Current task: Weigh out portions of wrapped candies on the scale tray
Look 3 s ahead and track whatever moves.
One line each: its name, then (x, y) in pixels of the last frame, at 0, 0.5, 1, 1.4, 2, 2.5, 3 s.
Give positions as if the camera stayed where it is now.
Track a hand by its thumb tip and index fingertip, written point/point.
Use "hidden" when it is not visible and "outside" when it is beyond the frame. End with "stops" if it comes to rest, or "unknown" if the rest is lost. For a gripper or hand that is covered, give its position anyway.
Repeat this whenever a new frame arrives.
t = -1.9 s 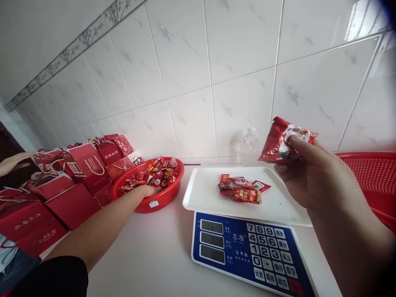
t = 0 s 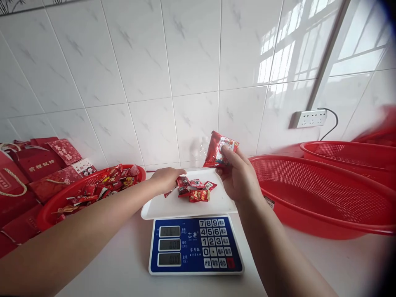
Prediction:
large red and white snack packet: (219, 151) (223, 150) (222, 151) (196, 160) (128, 171) (111, 200) (111, 200)
flat square red candy packet: (170, 191) (170, 179) (172, 190) (172, 190) (172, 190) (169, 190) (175, 191)
shiny dark red wrapped candy: (183, 181) (187, 190) (187, 190) hidden hidden hidden hidden
left hand: (175, 183)/(185, 174) (177, 166)/(176, 169) (179, 168)/(177, 178) (186, 164)/(194, 166) (132, 170)/(126, 167) (179, 193)/(175, 183) (174, 194)/(176, 190)
right hand: (222, 146)/(222, 147) (224, 145)/(223, 146) (222, 146)/(222, 147) (199, 158)/(197, 158) (191, 189)/(190, 182) (195, 187)/(189, 183) (199, 175)/(197, 167)

